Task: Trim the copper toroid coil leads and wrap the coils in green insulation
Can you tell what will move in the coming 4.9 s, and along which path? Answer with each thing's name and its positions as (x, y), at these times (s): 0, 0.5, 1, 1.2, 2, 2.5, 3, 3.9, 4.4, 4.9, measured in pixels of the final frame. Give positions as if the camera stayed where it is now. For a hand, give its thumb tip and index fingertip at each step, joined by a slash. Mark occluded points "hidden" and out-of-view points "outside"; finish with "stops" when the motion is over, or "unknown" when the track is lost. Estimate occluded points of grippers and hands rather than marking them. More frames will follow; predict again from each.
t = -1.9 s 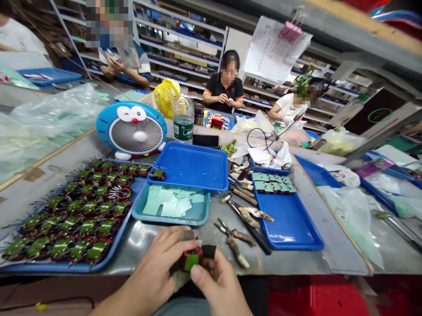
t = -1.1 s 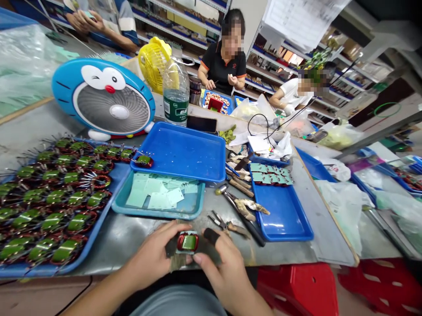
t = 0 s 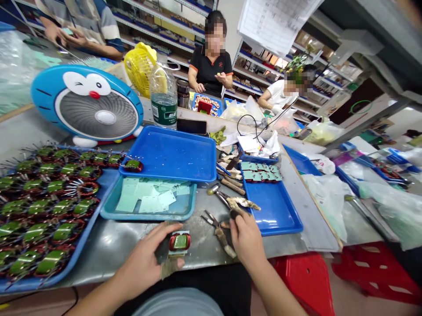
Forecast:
copper toroid coil with pale green base plate: (179, 241) (180, 241) (180, 242) (180, 243) (180, 244) (179, 243) (173, 257) (168, 277) (159, 277) (172, 258)
small mallet with black handle: (231, 207) (229, 206) (230, 210) (231, 209) outside (208, 315) outside outside outside (246, 239)
left hand: (181, 258)/(181, 227) (184, 257)/(186, 229) (177, 269)/(177, 231) (176, 273)/(175, 233) (188, 257)/(186, 238) (186, 258)/(185, 238) (181, 272)/(182, 253) (172, 276)/(161, 280) (162, 279)/(167, 275) (185, 273)/(182, 252)
right hand: (231, 220)/(229, 220) (228, 218)/(232, 210) (231, 215)/(236, 209) (232, 214)/(236, 208) (218, 304)/(211, 296) (207, 312)/(205, 304) outside/(216, 307) outside outside (245, 233)/(251, 244)

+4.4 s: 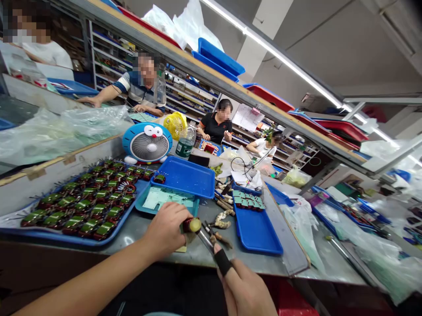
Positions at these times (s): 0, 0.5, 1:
copper toroid coil with pale green base plate: (187, 225) (197, 213) (215, 203)
small mallet with black handle: (215, 250) (234, 221) (244, 211)
left hand: (188, 226)/(191, 225) (203, 217)/(200, 215) (210, 192)/(210, 193)
right hand: (231, 276)/(224, 246) (234, 221)/(238, 232) (216, 210)/(213, 204)

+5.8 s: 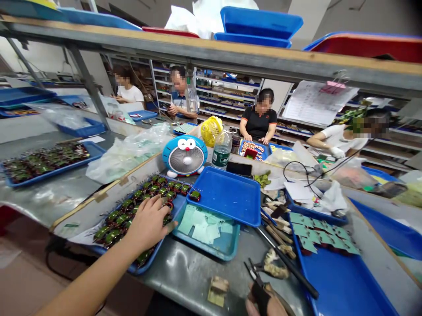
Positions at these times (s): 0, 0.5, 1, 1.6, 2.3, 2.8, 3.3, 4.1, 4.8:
green copper toroid coil with long leads: hidden (199, 240) (236, 259) (231, 256) (209, 184) hidden hidden (200, 188) (200, 188)
green copper toroid coil with long leads: (185, 189) (185, 189) (185, 189) (185, 189) (185, 189) (185, 189) (179, 180) (179, 223) (198, 236)
left hand: (173, 219)/(170, 214) (200, 230)/(194, 238) (225, 257)/(223, 229) (229, 264)/(232, 247) unknown

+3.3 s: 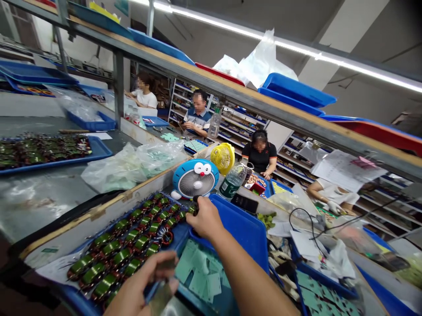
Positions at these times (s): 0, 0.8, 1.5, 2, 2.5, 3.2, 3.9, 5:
green copper toroid coil with long leads: (192, 208) (198, 274) (218, 299) outside outside outside outside outside
left hand: (176, 279)/(177, 256) (195, 281)/(205, 260) outside/(220, 276) outside outside outside outside (208, 314)/outside
right hand: (188, 216)/(194, 208) (212, 297)/(213, 258) outside/(232, 299) outside outside outside outside outside

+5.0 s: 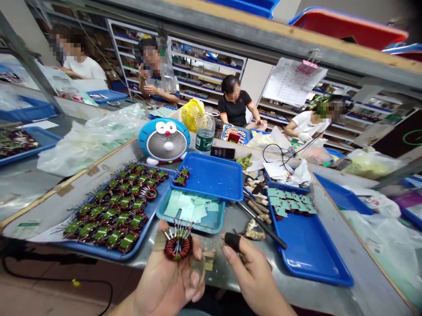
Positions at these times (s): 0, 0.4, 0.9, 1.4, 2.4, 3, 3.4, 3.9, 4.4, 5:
green copper toroid coil with long leads: (177, 246) (194, 261) (196, 268) (195, 267) (189, 240) (190, 242) (194, 246) (207, 267) (204, 265) (203, 256)
left hand: (169, 223)/(198, 255) (199, 264)/(211, 261) (214, 285)/(209, 266) (208, 277)/(207, 260) (175, 215)/(210, 253) (178, 219)/(211, 254) (183, 221)/(216, 258) (226, 292)/(224, 255) (214, 276)/(215, 259) (215, 266)/(212, 250)
right hand: (227, 248)/(220, 241) (226, 246)/(217, 243) (227, 266)/(220, 272) (225, 266)/(218, 276) (231, 256)/(223, 241) (230, 264)/(222, 252) (233, 263)/(223, 251) (226, 267)/(223, 276) (226, 268)/(219, 272) (222, 263)/(215, 264)

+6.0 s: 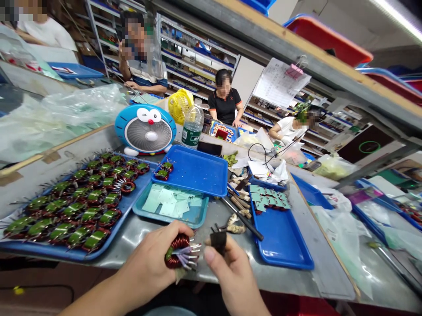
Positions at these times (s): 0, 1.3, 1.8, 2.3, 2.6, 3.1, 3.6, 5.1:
green copper toroid coil with long leads: (179, 252) (176, 270) (173, 278) (173, 285) (172, 286) (168, 283) (168, 286) (171, 294)
left hand: (181, 263)/(189, 243) (176, 285)/(185, 266) (171, 289)/(184, 270) (174, 296)/(183, 279) (169, 297)/(183, 279) (172, 297)/(179, 280) (166, 301)/(179, 280) (184, 307)/(182, 291)
right hand: (206, 249)/(201, 246) (195, 262)/(194, 272) (193, 276)/(186, 281) (187, 290)/(186, 290) (185, 292)/(187, 290) (182, 288)/(182, 280) (175, 297)/(177, 284) (182, 305)/(184, 296)

